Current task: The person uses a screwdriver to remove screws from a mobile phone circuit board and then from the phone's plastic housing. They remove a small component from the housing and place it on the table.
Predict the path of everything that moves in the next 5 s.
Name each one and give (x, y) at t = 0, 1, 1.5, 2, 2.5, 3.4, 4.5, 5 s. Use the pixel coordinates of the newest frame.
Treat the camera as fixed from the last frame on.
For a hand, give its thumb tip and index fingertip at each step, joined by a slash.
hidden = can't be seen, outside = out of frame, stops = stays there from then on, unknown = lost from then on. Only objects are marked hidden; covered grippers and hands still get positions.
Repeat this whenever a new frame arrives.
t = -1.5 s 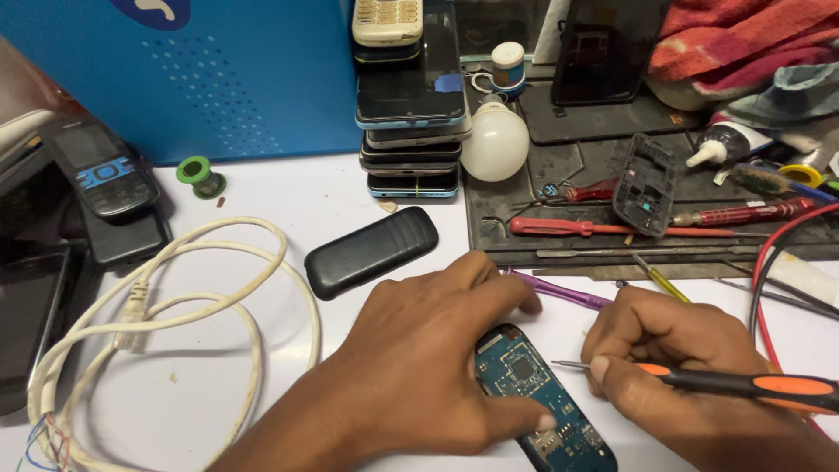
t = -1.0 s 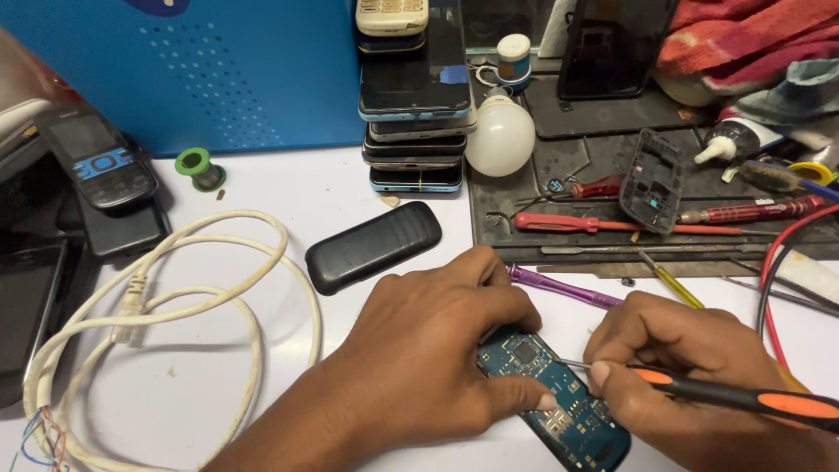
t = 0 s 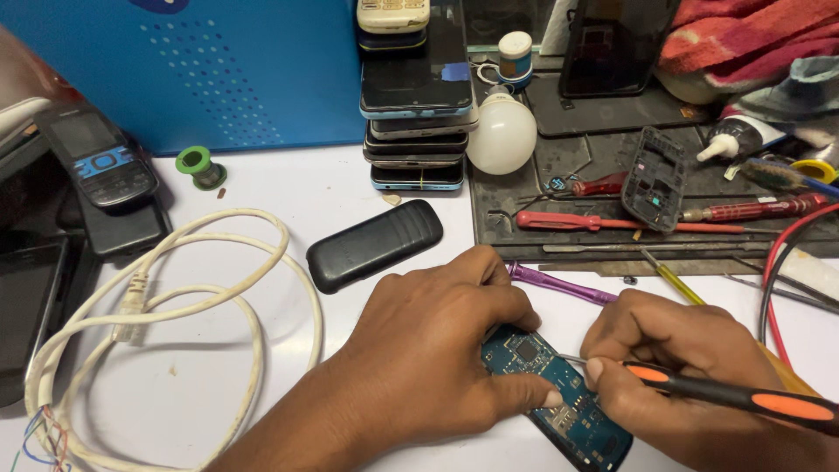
opened phone with blue circuit board: (554, 397) (582, 385) (548, 378) (541, 373) (537, 371) (504, 371) (489, 389) (487, 392)
orange and black screwdriver: (712, 391) (740, 376) (708, 371) (702, 371) (698, 368) (709, 353) (695, 417) (692, 417)
left hand: (552, 409)/(528, 333) (571, 397)/(543, 322) (536, 388)/(514, 315) (531, 387)/(508, 315) (523, 381)/(502, 310) (491, 353)/(521, 243) (481, 406)/(537, 273) (481, 410)/(535, 279)
right hand: (605, 378)/(621, 364) (615, 369)/(635, 358) (591, 366)/(611, 354) (593, 366)/(609, 352) (588, 365)/(603, 348) (600, 349)/(621, 337) (560, 411)/(595, 395) (557, 411)/(582, 396)

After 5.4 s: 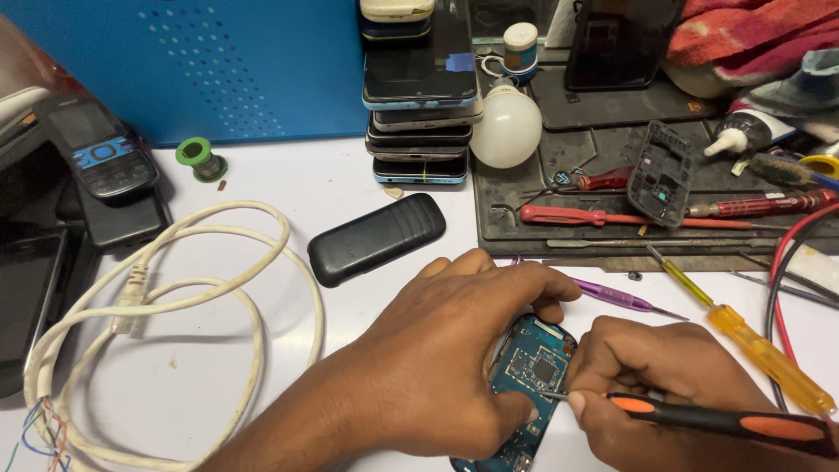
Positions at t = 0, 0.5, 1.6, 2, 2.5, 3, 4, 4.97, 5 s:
opened phone with blue circuit board: (519, 399) (520, 398) (519, 379) (537, 392) (536, 379) (547, 385) (544, 383) stops
orange and black screwdriver: (699, 417) (702, 414) (723, 365) (721, 375) (706, 400) (716, 401) (712, 402) (710, 407) (710, 409)
left hand: (514, 410)/(563, 295) (514, 410)/(562, 292) (495, 407)/(570, 282) (499, 403)/(578, 279) (516, 368)/(513, 300) (532, 382)/(535, 308) (528, 384)/(536, 322) (519, 384)/(531, 325) (517, 384)/(529, 326)
right hand: (577, 413)/(599, 402) (579, 411)/(600, 394) (611, 333)/(609, 305) (626, 367)/(624, 346) (599, 401)/(619, 383) (602, 403)/(642, 388) (598, 402)/(639, 390) stops

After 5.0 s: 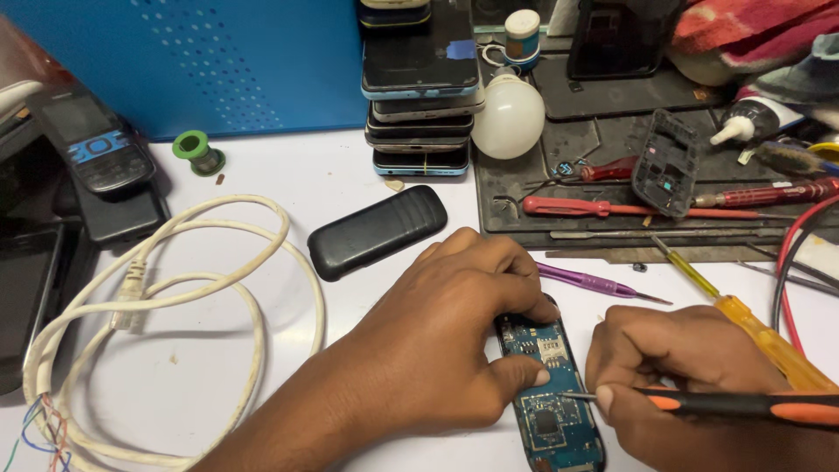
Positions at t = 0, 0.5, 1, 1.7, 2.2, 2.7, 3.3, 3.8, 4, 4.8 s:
orange and black screwdriver: (717, 404) (719, 402) (720, 400) (719, 394) (716, 394) (741, 369) (726, 342) (701, 367) (702, 366) (700, 381)
left hand: (527, 384)/(537, 326) (531, 384)/(541, 322) (532, 384)/(542, 322) (534, 381)/(544, 321) (534, 379)/(541, 320) (513, 364)/(545, 284) (507, 385)/(541, 326) stops
right hand: (602, 403)/(644, 391) (599, 404)/(644, 391) (603, 405)/(641, 393) (608, 403)/(651, 385) (603, 398)/(648, 383) (637, 356)/(646, 347) (616, 346)/(619, 318) (591, 382)/(601, 360) (592, 381)/(604, 361) (601, 386)/(621, 367)

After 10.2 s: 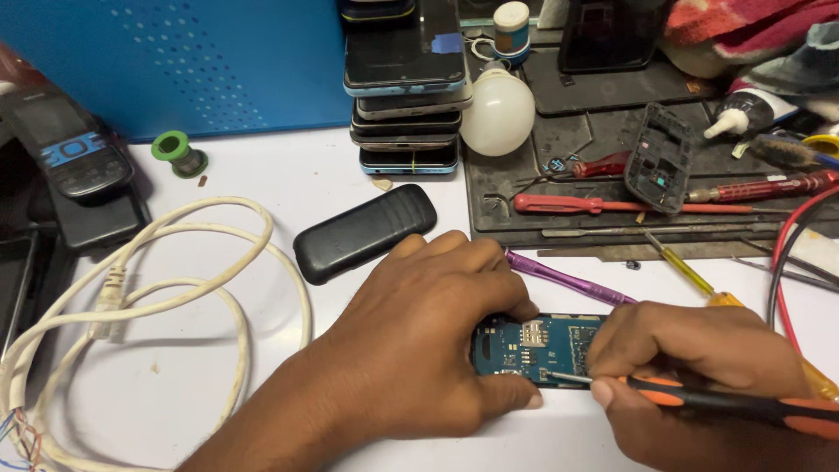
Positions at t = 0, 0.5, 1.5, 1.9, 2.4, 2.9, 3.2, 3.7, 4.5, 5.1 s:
orange and black screwdriver: (708, 400) (703, 390) (703, 387) (702, 384) (702, 383) (702, 379) (701, 377) (701, 377) (703, 373) (730, 338)
right hand: (597, 388)/(621, 384) (596, 394)/(611, 382) (591, 389)/(611, 368) (595, 385)/(608, 367) (596, 385)/(612, 364) (598, 381)/(607, 363) (599, 380)/(614, 360) (596, 381)/(608, 360) (594, 375)/(610, 354) (645, 312)/(650, 300)

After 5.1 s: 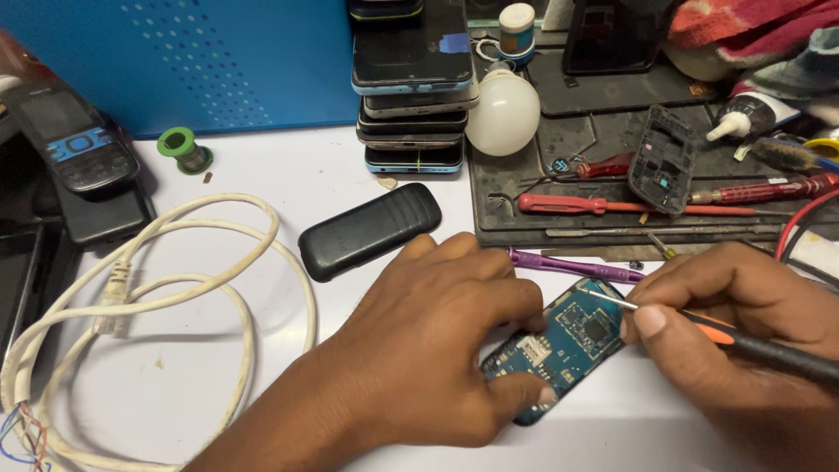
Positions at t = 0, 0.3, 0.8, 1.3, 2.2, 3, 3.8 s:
opened phone with blue circuit board: (554, 349) (552, 346) (516, 369) (524, 368) stops
orange and black screwdriver: (734, 342) (730, 348) (714, 372) (706, 390) (705, 394) (704, 398) (702, 385)
left hand: (535, 405)/(528, 339) (552, 437)/(564, 331) (519, 388)/(533, 312) (523, 407)/(532, 343) (531, 411)/(531, 343) (532, 409)/(532, 345) (525, 405)/(530, 342)
right hand: (649, 315)/(654, 303) (646, 326)/(653, 312) (624, 364)/(634, 351) (605, 384)/(622, 375) (597, 390)/(614, 378) (597, 395)/(613, 376) (600, 387)/(610, 373)

